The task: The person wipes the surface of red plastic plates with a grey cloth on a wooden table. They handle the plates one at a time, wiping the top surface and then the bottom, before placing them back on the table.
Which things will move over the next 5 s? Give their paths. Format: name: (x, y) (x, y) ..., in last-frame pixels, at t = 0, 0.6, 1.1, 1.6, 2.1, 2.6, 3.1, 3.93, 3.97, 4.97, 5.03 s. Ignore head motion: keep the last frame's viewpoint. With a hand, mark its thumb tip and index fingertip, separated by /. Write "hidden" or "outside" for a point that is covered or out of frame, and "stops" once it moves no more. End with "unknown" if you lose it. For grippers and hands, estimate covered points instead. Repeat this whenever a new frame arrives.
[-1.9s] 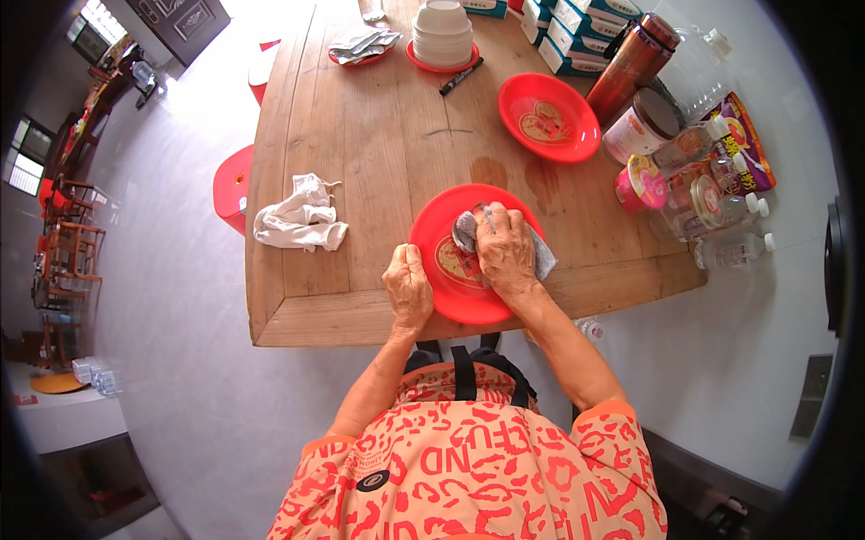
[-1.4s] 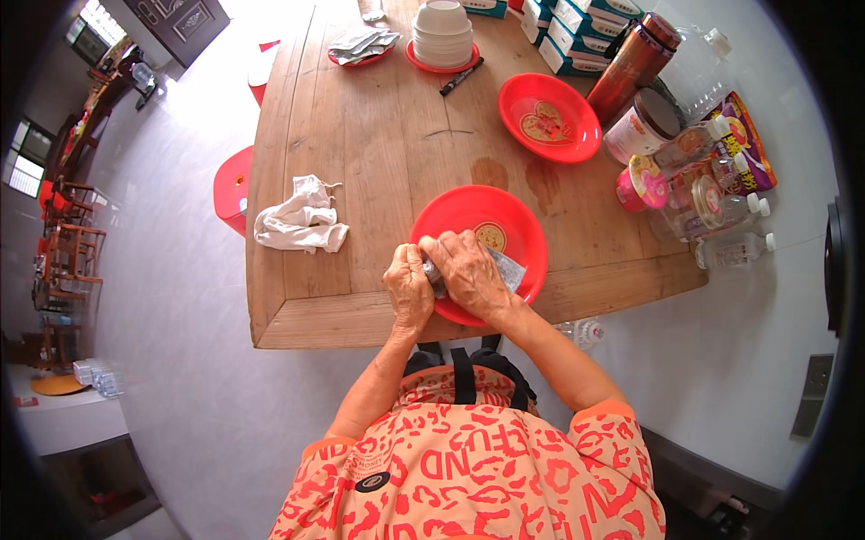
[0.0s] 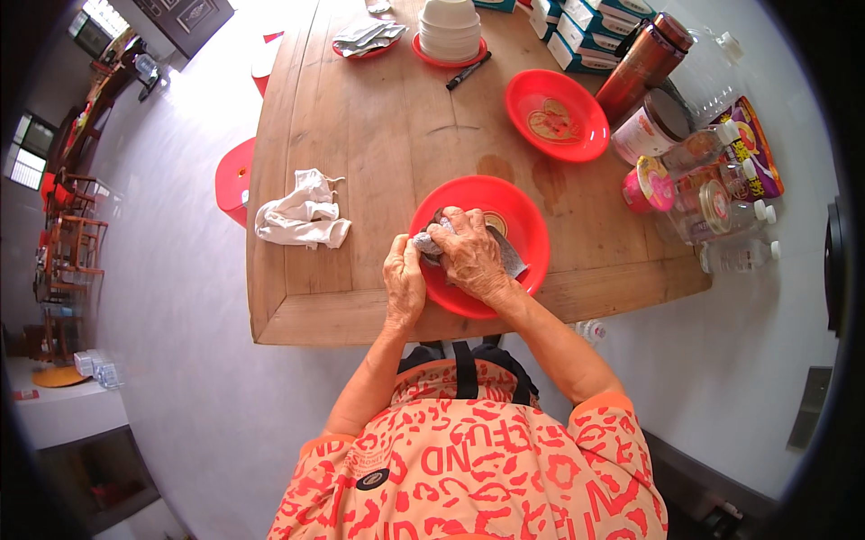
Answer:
red plastic plate with gold hearts: (478, 246) (480, 249) (475, 231) (473, 253) (472, 248) (477, 249) (476, 250) (481, 253) (481, 254) (488, 262) (487, 262)
grey cloth: (459, 243) (504, 287) (471, 282) (493, 307) (519, 245) (531, 241) (528, 247) (494, 201) (494, 202) (482, 207) (490, 207)
left hand: (410, 238)/(419, 247) (418, 231)/(419, 234) (414, 233)/(417, 236) (428, 260)/(426, 244) (426, 260)/(419, 243) (430, 261)/(428, 243) (431, 261)/(426, 245) (436, 269)/(433, 246) (436, 269)/(433, 246) (443, 268)/(440, 245) (442, 268)/(441, 245)
right hand: (448, 247)/(435, 230) (502, 301)/(482, 293) (453, 295)/(443, 277) (494, 337)/(481, 311) (511, 273)/(519, 244) (523, 257)/(521, 238) (532, 256)/(541, 212) (496, 202)/(482, 171) (499, 204)/(485, 172) (467, 213)/(447, 193) (479, 210)/(459, 187)

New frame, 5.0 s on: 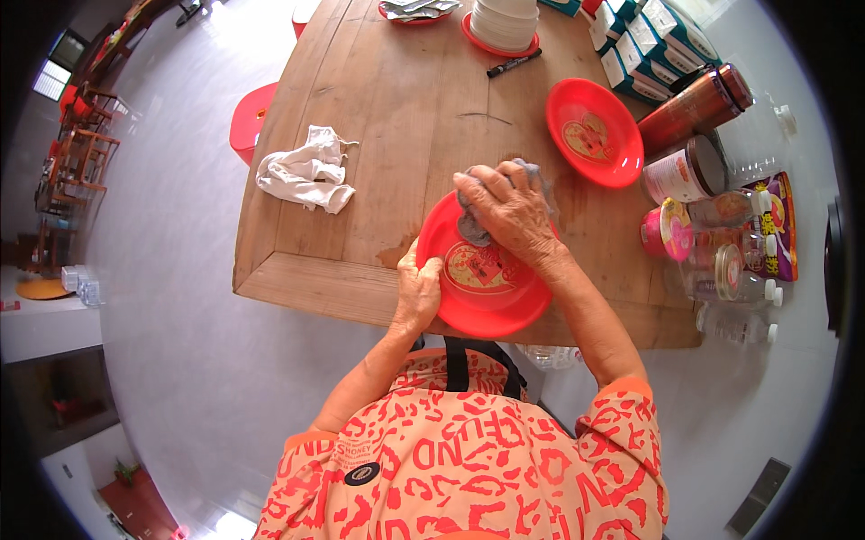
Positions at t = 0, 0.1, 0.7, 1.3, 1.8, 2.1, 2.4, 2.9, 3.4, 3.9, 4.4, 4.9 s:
grey cloth: (495, 205) (503, 207) (547, 236) (484, 270) (482, 217) (505, 211) (533, 256) (512, 214) (526, 283) (498, 284) (478, 284) (485, 223)
right hand: (478, 207)/(461, 182) (490, 207)/(475, 179) (555, 224)/(560, 187) (476, 290)/(487, 254) (475, 246)/(463, 230) (496, 230)/(490, 212) (530, 266)/(527, 249) (511, 223)/(504, 205) (525, 286)/(532, 278) (504, 287)/(498, 266) (486, 307)/(478, 272) (492, 231)/(492, 202)

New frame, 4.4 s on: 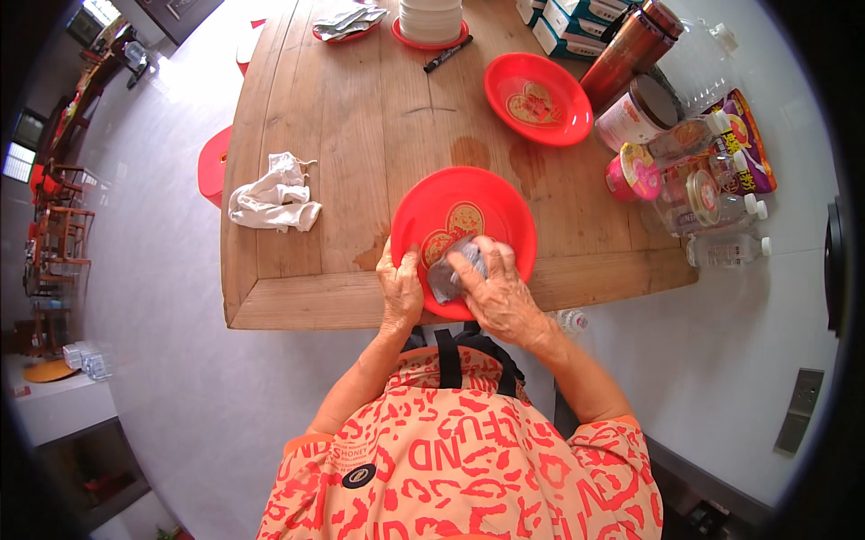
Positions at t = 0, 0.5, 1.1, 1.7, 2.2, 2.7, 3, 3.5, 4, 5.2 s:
grey cloth: (457, 269) (451, 209) (429, 274) (426, 183) (417, 266) (412, 196) (409, 246) (444, 302) (456, 296) (452, 255)
left hand: (413, 245)/(413, 228) (412, 244)/(416, 227) (373, 235)/(410, 235) (380, 235)/(407, 227) (367, 239)/(413, 240) (377, 236)/(400, 222) (373, 237)/(405, 233) (375, 235)/(409, 226) (369, 236)/(402, 228) (372, 219)/(401, 212)
right hand: (470, 289)/(453, 257) (459, 216)/(452, 188) (435, 288)/(420, 272) (428, 192)/(430, 166) (425, 278)/(406, 266) (413, 206)/(411, 184) (414, 252)/(400, 235) (455, 303)/(436, 291) (466, 295)/(446, 284) (466, 260)/(448, 246)

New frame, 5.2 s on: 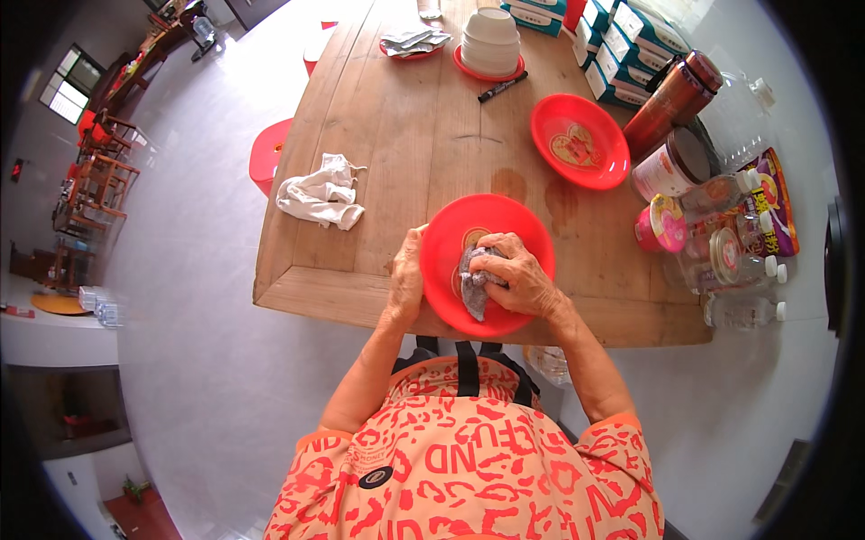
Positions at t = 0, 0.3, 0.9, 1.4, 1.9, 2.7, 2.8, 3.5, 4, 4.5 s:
grey cloth: (477, 277) (445, 257) (438, 233) (503, 209) (485, 211) (468, 221) (454, 229) (473, 244) (454, 258) (500, 239)
left hand: (409, 229)/(437, 229) (415, 242)/(443, 249) (423, 245)/(436, 237) (434, 248)/(444, 237) (445, 254)/(448, 236) (439, 246)/(446, 233) (435, 246)/(444, 233) (428, 245)/(446, 242) (426, 244)/(444, 249) (438, 248)/(448, 237)
right hand: (490, 284)/(475, 267) (446, 262)/(437, 239) (443, 254)/(432, 229) (497, 224)/(503, 189) (482, 226)/(481, 191) (470, 237)/(467, 200) (452, 253)/(447, 216) (464, 269)/(469, 229) (448, 272)/(442, 244) (504, 249)/(506, 222)

